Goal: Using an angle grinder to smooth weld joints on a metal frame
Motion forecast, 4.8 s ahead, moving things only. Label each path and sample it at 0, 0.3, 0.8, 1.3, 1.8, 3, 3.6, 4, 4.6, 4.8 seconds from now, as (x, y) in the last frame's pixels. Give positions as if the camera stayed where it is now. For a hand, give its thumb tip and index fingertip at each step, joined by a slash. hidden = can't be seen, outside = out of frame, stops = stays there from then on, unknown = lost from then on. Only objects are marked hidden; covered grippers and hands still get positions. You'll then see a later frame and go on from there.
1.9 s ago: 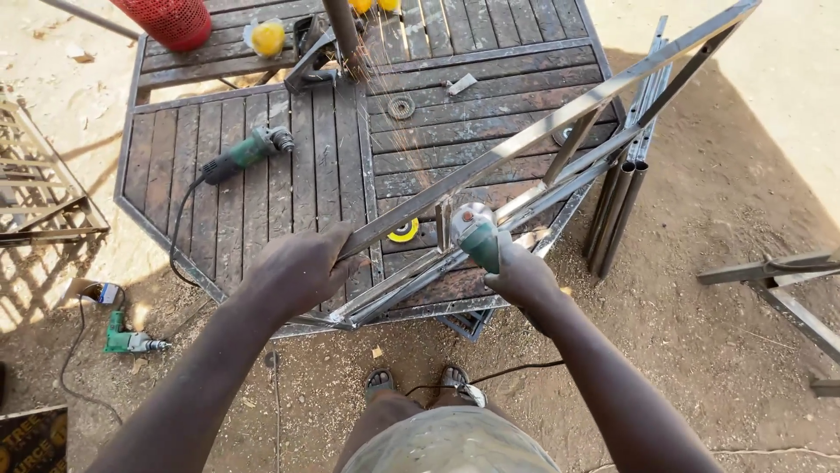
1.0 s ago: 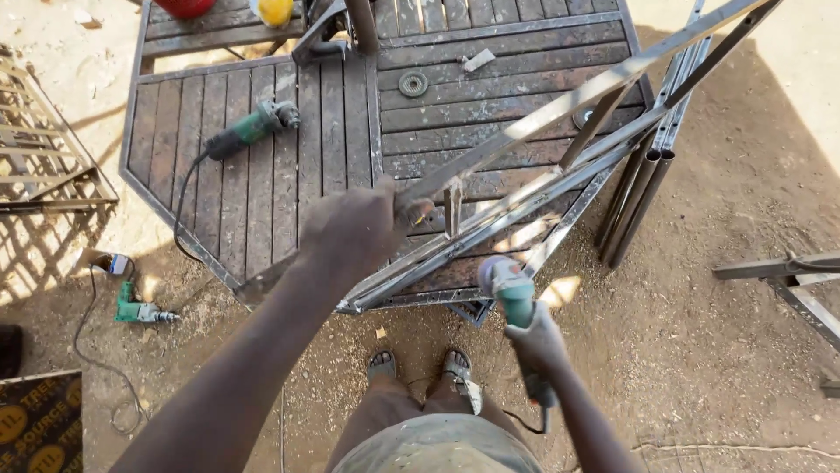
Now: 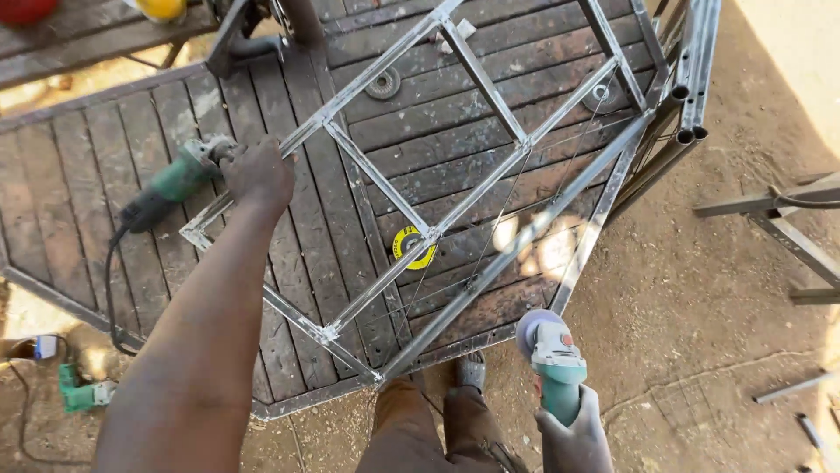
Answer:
welded metal frame: (433, 177) (429, 192) (424, 198) (418, 183) (396, 177) (418, 169) (418, 169) (415, 171) (404, 174) (401, 172)
teal angle grinder with sanding disc: (559, 378) (525, 348) (519, 332) (494, 300) (426, 238) (545, 297) (517, 294) (420, 242) (411, 238) (411, 238)
yellow grinding disc: (413, 247) (413, 247) (413, 247) (413, 247) (413, 247) (442, 230) (470, 216) stops
left hand: (294, 157)/(281, 159) (299, 187)/(287, 182) (372, 322)/(356, 306) (327, 296)/(331, 290) (315, 285)/(308, 279) (421, 255)/(421, 254) (374, 256)/(377, 250) (336, 270)/(331, 267) stops
right hand: (540, 412)/(568, 391) (508, 381)/(540, 357) (507, 367)/(535, 342) (487, 338)/(511, 309) (419, 272)/(442, 242) (520, 320)/(545, 312) (490, 319)/(519, 307) (412, 279)/(435, 248) (406, 271)/(427, 243) (410, 274)/(427, 242)

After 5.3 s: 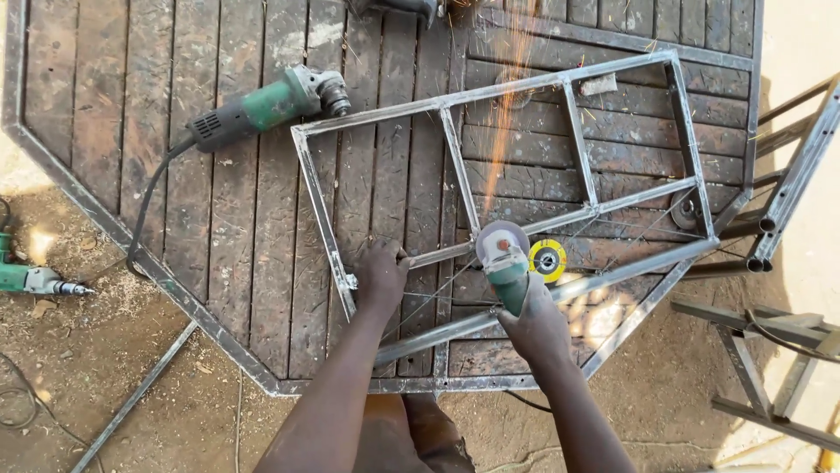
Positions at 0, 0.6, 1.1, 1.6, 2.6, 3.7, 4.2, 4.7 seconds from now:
welded metal frame: (512, 200) (516, 202) (513, 205) (517, 204) (517, 204) (557, 232) (587, 281) outside
teal angle grinder with sanding disc: (508, 276) (505, 281) (502, 283) (397, 311) (451, 348) hidden hidden outside
left hand: (411, 262)/(403, 261) (412, 261)/(403, 261) (378, 261)/(373, 254) (281, 253)/(307, 252) (308, 289)/(311, 283) (404, 203)/(384, 179) (411, 288)/(399, 302) outside
right hand: (502, 313)/(525, 282) (493, 314)/(529, 285) (490, 317)/(517, 291) (398, 354)/(415, 315) (449, 393)/(465, 367) unknown

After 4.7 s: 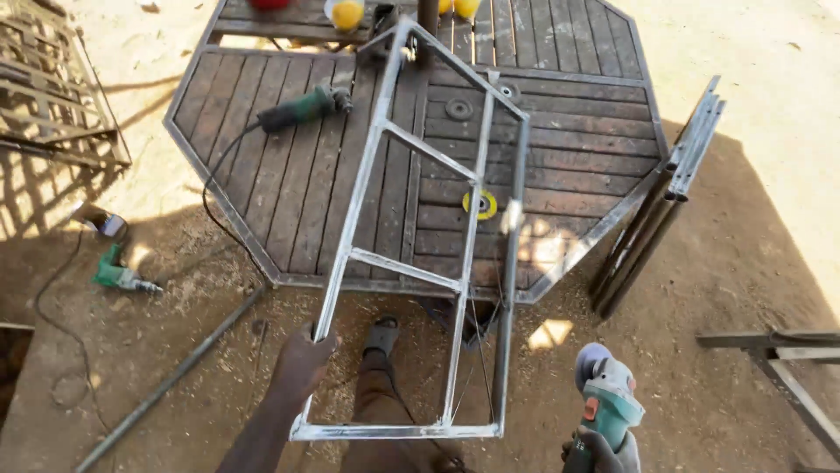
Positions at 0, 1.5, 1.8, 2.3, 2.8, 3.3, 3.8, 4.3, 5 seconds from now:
welded metal frame: (427, 230) (407, 245) (411, 233) (434, 210) (442, 200) (426, 211) (431, 205) (436, 200) (440, 195)
teal angle grinder with sanding disc: (610, 410) (612, 400) (603, 301) (603, 224) (594, 215) (593, 211) stops
left hand: (337, 336)/(332, 332) (452, 303)/(454, 312) (478, 255)/(475, 260) (515, 156)/(493, 146) stops
right hand: (583, 422)/(593, 427) (586, 405)/(598, 410) (582, 308)/(592, 312) (594, 233)/(605, 236) (585, 222)/(601, 233) (584, 218)/(601, 227) (585, 218)/(602, 232) (581, 217)/(598, 230) (581, 216)/(594, 226)

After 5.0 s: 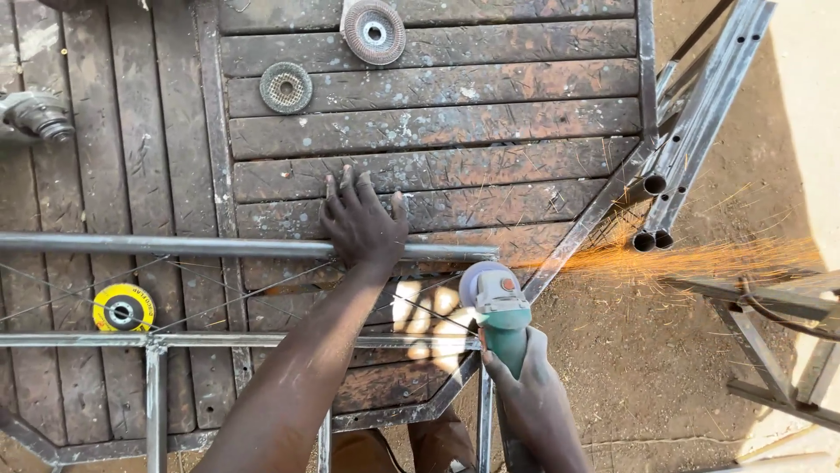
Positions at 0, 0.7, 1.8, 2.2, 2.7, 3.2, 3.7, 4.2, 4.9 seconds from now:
welded metal frame: (239, 357) (242, 358) (245, 354) (247, 357) (250, 357) (249, 356) (250, 356) (250, 358) (237, 393)
teal angle grinder with sanding disc: (504, 326) (509, 329) (549, 334) (547, 324) (534, 326) (538, 334) (543, 336) (531, 406) (487, 411)
left hand: (395, 196)/(364, 175) (396, 196)/(363, 175) (397, 198)/(365, 176) (397, 196)/(363, 177) (397, 199)/(367, 177) (397, 201)/(368, 177) (396, 200)/(366, 177) (398, 198)/(367, 177) (291, 220)/(304, 216)
right hand: (488, 352)/(516, 339) (494, 355)/(519, 345) (542, 343)/(541, 344) (541, 334)/(542, 332) (526, 346)/(529, 336) (541, 340)/(529, 339) (552, 338)/(525, 354) (522, 444)/(545, 412) (473, 447)/(503, 412)

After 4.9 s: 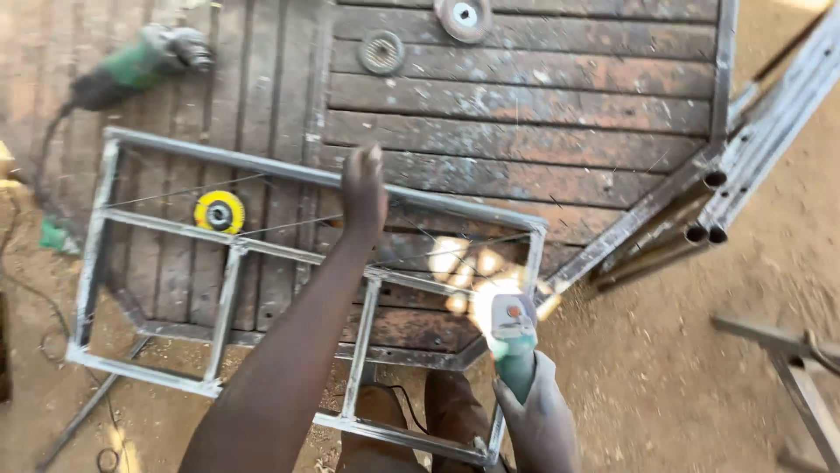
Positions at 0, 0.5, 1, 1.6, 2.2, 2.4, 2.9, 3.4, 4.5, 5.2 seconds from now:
welded metal frame: (302, 289) (311, 291) (259, 285) (270, 289) (295, 295) (260, 322) outside (290, 452) (213, 250) (216, 264)
teal angle grinder with sanding disc: (514, 355) (389, 320) (390, 379) (413, 451) outside outside outside outside (298, 385) (301, 381)
left hand: (374, 151)/(383, 155) (273, 361)/(258, 357) (235, 244)/(234, 241) (304, 264)/(296, 276) (226, 392)/(234, 395) (158, 398)/(170, 406) outside (311, 311)/(332, 229) (237, 138)/(201, 115) (256, 163)/(206, 137)
right hand: (496, 382)/(530, 361) (371, 353)/(405, 329) (360, 398)/(400, 392) (376, 465)/outside outside outside outside outside (287, 431)/(316, 394) (292, 423)/(325, 399)

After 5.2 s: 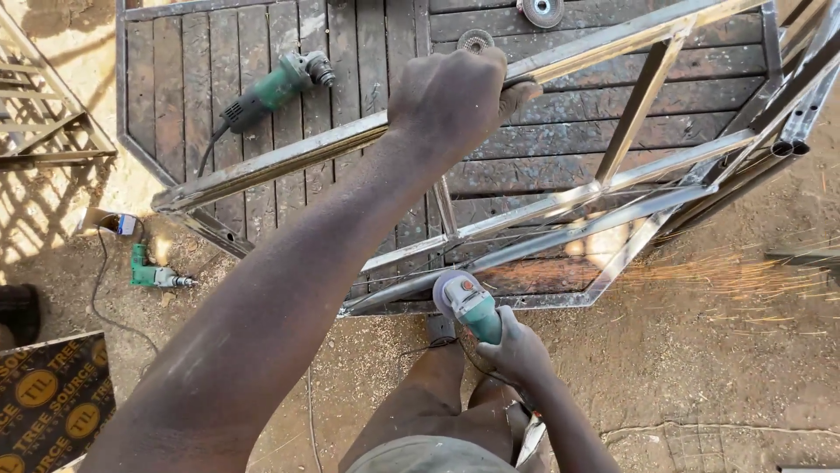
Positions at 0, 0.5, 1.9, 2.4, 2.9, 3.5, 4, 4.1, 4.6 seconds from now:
welded metal frame: (512, 171) (519, 177) (525, 190) (522, 195) (574, 200) (610, 191) (638, 191) (684, 205) (652, 241)
teal angle grinder with sanding disc: (476, 315) (487, 314) (483, 317) (504, 303) (593, 288) (686, 278) (718, 292) (693, 301) (548, 349)
left hand: (542, 92)/(484, 87) (553, 99)/(491, 93) (568, 120)/(508, 109) (569, 126)/(517, 113) (570, 137)/(521, 140) (571, 149)/(496, 151) (615, 157)/(525, 159) (676, 158)/(579, 162) (457, 248)/(420, 256)
right hand: (480, 349)/(500, 327) (488, 346)/(506, 321) (485, 350)/(504, 334) (498, 334)/(522, 324) (581, 319)/(598, 307) (679, 309)/(684, 301) (707, 316)/(715, 310) (687, 329)/(691, 319) (570, 388)/(573, 360)

